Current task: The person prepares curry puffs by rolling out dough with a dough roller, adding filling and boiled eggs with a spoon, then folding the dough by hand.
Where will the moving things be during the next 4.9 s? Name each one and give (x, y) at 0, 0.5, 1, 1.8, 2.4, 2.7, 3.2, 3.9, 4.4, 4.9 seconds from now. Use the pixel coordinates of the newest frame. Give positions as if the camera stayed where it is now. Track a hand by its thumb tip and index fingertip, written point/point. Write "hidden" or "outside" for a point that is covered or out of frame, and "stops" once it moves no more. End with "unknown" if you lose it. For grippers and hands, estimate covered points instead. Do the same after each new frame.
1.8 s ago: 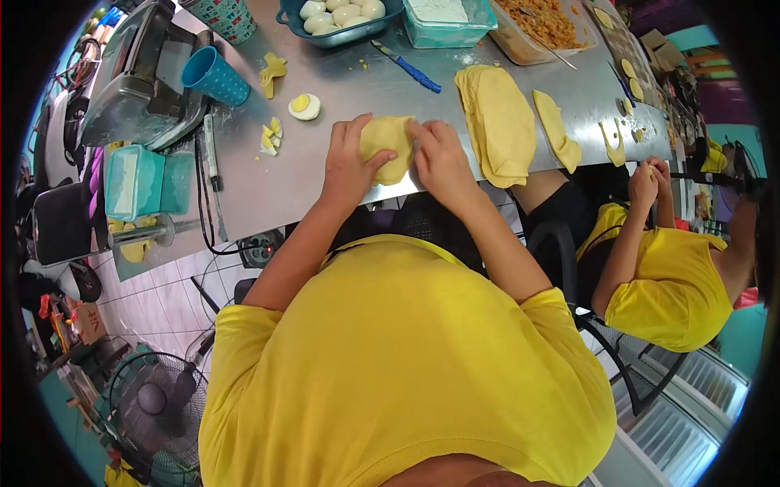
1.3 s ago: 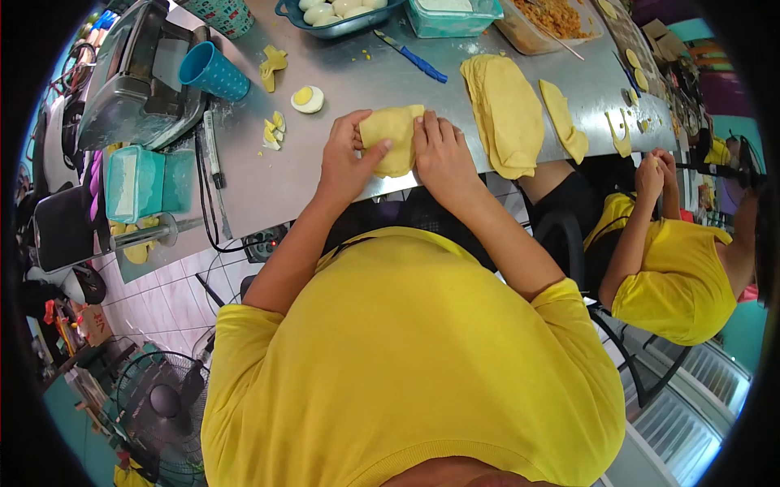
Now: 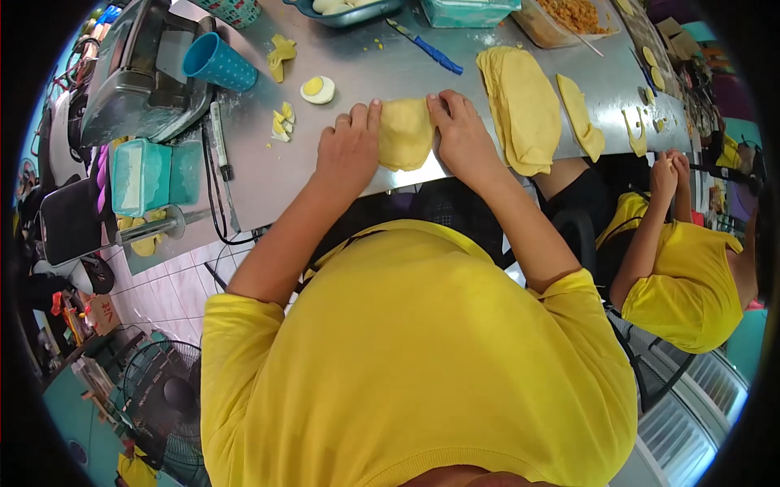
folded yellow dough puff: (405, 133) (406, 132) (401, 126) (396, 133) (401, 125) (401, 126) (407, 128) (407, 128) (393, 140) (429, 93)
blue-handled knife: (427, 47) (427, 47) (427, 47) (419, 110) (395, 176) (414, 173) (459, 88) (415, 63) (430, 66) (430, 66)
left hand: (365, 137)/(375, 102) (364, 135)/(373, 111) (390, 180)/(399, 157) (371, 157)/(373, 138) (365, 157)/(368, 138) (371, 156)/(373, 134) (419, 182)/(426, 138) (408, 156)/(401, 102) (358, 119)/(330, 81) (407, 92)/(407, 101)
right hand: (439, 121)/(432, 99) (439, 148)/(432, 124) (422, 172)/(408, 151) (416, 121)/(424, 119) (383, 161)/(382, 136) (420, 175)/(405, 152) (450, 121)/(441, 123) (422, 72)/(412, 64) (401, 149)/(407, 123) (442, 108)/(438, 79)

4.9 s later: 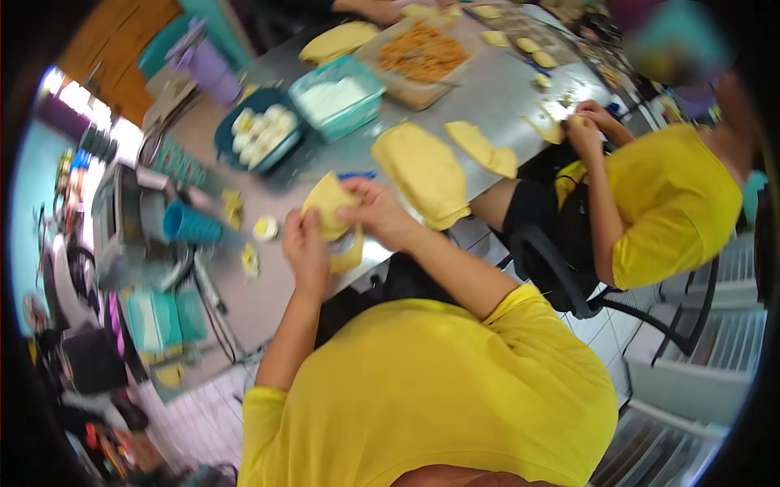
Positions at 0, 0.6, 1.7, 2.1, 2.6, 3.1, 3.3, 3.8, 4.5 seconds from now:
folded yellow dough puff: (330, 205) (448, 131) (486, 75) stops
yellow dough sheet: hidden hidden (429, 163) (433, 166) (429, 169) (432, 177) (416, 192) (301, 207) (307, 216)
yellow dough scrap: (349, 257) (357, 212) (230, 294) (210, 262) stops
left hand: (313, 211)/(318, 217) (375, 221)/(359, 202) (219, 301)/(211, 303) (217, 268)/(208, 259) (243, 256)/(235, 247) (397, 222)/(368, 178) (401, 204)/(407, 183) (294, 248)/(278, 224) (236, 274)/(229, 264)
right hand: (338, 212)/(331, 191) (460, 123)/(459, 114) (408, 128)/(405, 123) (410, 132)/(406, 126) (412, 135)/(414, 130) (412, 169)/(413, 163) (391, 176)/(388, 168) (331, 236)/(326, 229) (347, 258)/(340, 245)

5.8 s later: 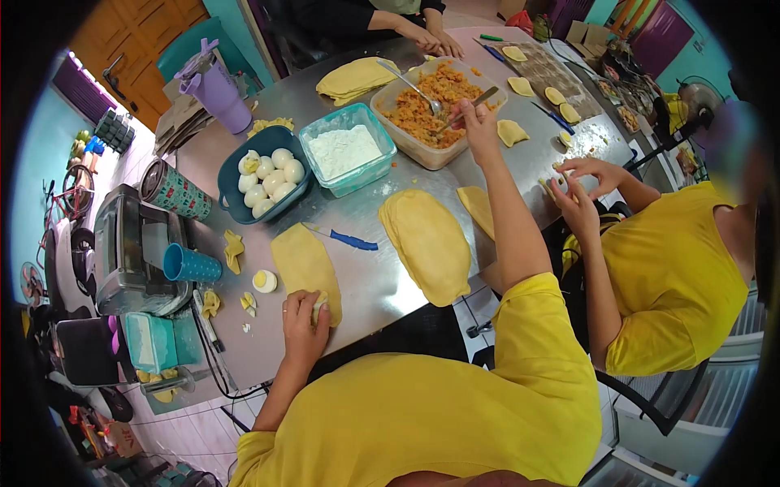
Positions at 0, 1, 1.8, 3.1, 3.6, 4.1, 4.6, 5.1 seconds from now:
yellow dough sheet: (306, 270) (306, 270) (305, 278) (315, 271) (321, 300) (324, 299) (323, 298) (317, 298)
metal spoon: (466, 112) (362, 237) (393, 222) hidden hidden hidden hidden hidden
scoop of orange curry filling: hidden (319, 265) (309, 297) (314, 291) hidden hidden hidden hidden
left hand: (324, 308)/(318, 294) (293, 291)/(282, 270) (313, 299)/(306, 285) (298, 297)/(300, 293) (287, 292)/(284, 285) (327, 309)/(302, 285) (300, 309)/(288, 289) (295, 317)/(286, 301)
right hand: (462, 99)/(454, 109) (377, 214)/(371, 208) (409, 206)/(407, 194) (291, 237)/(292, 230) (334, 341)/(326, 338) (340, 291)/(324, 273) (344, 306)/(336, 285) (312, 336)/(302, 319)

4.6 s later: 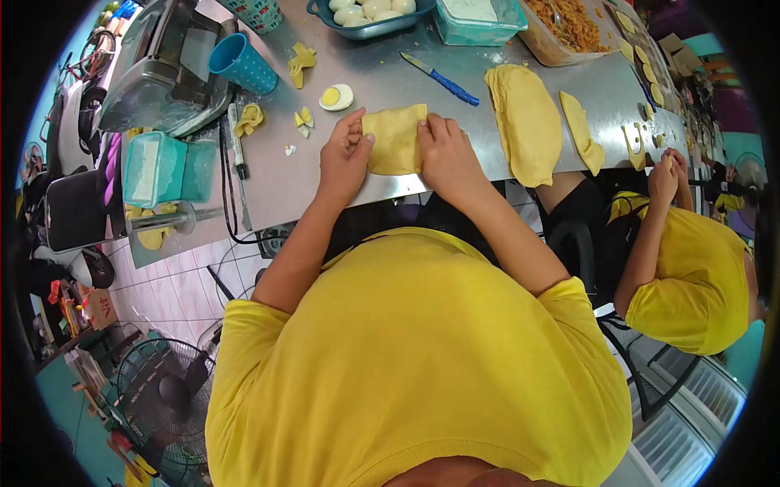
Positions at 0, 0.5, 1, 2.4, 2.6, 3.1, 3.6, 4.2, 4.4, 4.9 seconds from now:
blue-handled knife: (441, 79) (441, 79) (441, 79) (436, 76) (438, 92) (375, 153) (402, 180) (453, 89) (427, 65) (427, 79)
left hand: (373, 138)/(364, 112) (362, 146)/(359, 124) (360, 149)/(367, 117) (374, 175)/(372, 153) (373, 186)/(373, 166) (359, 157)/(360, 142) (360, 153)/(361, 140) (416, 181)/(422, 140) (414, 180)/(421, 142) (394, 147)/(392, 107)
right hand: (427, 149)/(426, 123) (381, 171)/(374, 149) (432, 129)/(422, 108) (436, 84)/(434, 73) (437, 100)/(439, 93) (363, 137)/(368, 121) (406, 181)/(393, 167) (441, 116)/(434, 117) (431, 93)/(424, 96) (423, 89)/(411, 78)

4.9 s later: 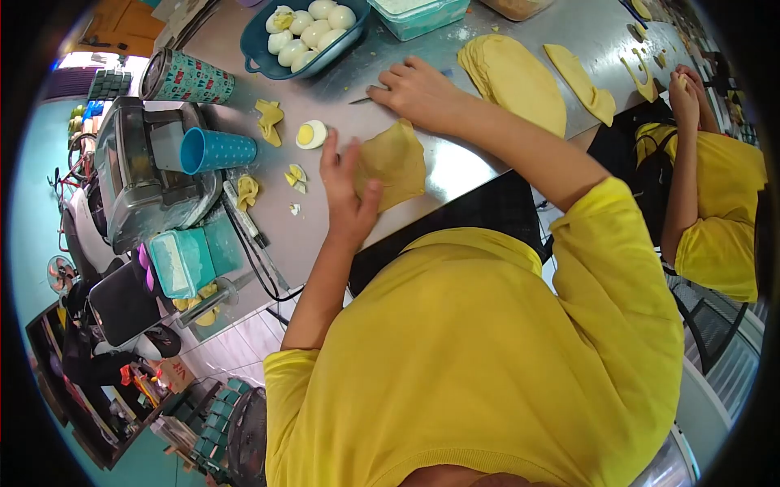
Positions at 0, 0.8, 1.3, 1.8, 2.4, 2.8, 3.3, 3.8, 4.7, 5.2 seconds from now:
blue-handled knife: (396, 89) (415, 92) stops
yellow dough sheet: (389, 166) (394, 181) (498, 60) (609, 10) (600, 12) stops
yellow dough sheet: hidden hidden hidden hidden (513, 88) (523, 85) (523, 84) (522, 77) (525, 81) (501, 112)
yellow dough scrap: hidden hidden (417, 157) (411, 149) (321, 195) (204, 187) hidden hidden hidden hidden
yellow dough scrap: (269, 121) (269, 121) (269, 121) (269, 121) (269, 121) (269, 121) (269, 121) (265, 112) (201, 296) (204, 322)
left hand: (387, 181)/(369, 142) (336, 173)/(317, 144) (417, 194)/(413, 167) (407, 180)/(398, 161) (297, 202)/(306, 196) (190, 205)/(196, 199) (261, 175)/(252, 161) (271, 137)/(265, 126) (202, 298)/(198, 291) (159, 336)/(147, 336)
right hand: (396, 102)/(380, 95) (377, 171)/(378, 142) (491, 51)/(473, 43) (616, 15)/(609, 16) (501, 41)/(496, 33) (504, 42)/(506, 39) (514, 49)/(514, 47) (532, 59)/(535, 64) (540, 70)/(535, 64) (513, 104)/(491, 84)

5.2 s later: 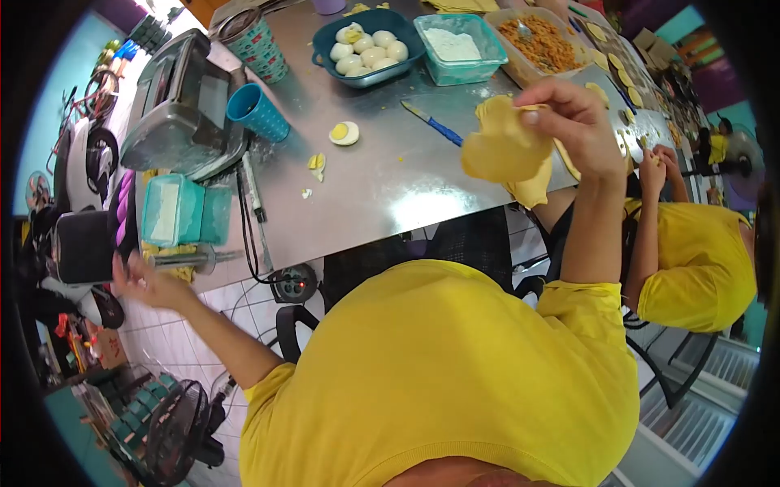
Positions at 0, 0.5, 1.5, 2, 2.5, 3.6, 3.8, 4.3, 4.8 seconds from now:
blue-handled knife: (435, 124) (435, 125) (453, 119) (452, 121) (452, 122) (458, 130) stops
yellow dough sheet: (506, 149) (358, 151) (401, 135) stops
boiled egg slice: hidden (320, 170) (320, 170) (320, 170) (314, 167) (401, 160) (412, 156) (437, 147) (459, 134)
left hand: (132, 256)/(119, 253) (360, 108)/(364, 105) (417, 182)/(419, 172) (310, 172)/(301, 143) (306, 178)/(310, 146) (398, 169)/(393, 152) (403, 167)/(400, 155) (404, 184)/(409, 158) (415, 177)/(412, 151)
right hand: (526, 116)/(516, 104) (428, 106)/(430, 97) (458, 134)/(459, 122) (456, 132)/(459, 119) (456, 133)/(456, 118) (407, 179)/(409, 163) (419, 173)/(416, 167) (422, 172)/(422, 163) (536, 101)/(549, 89)

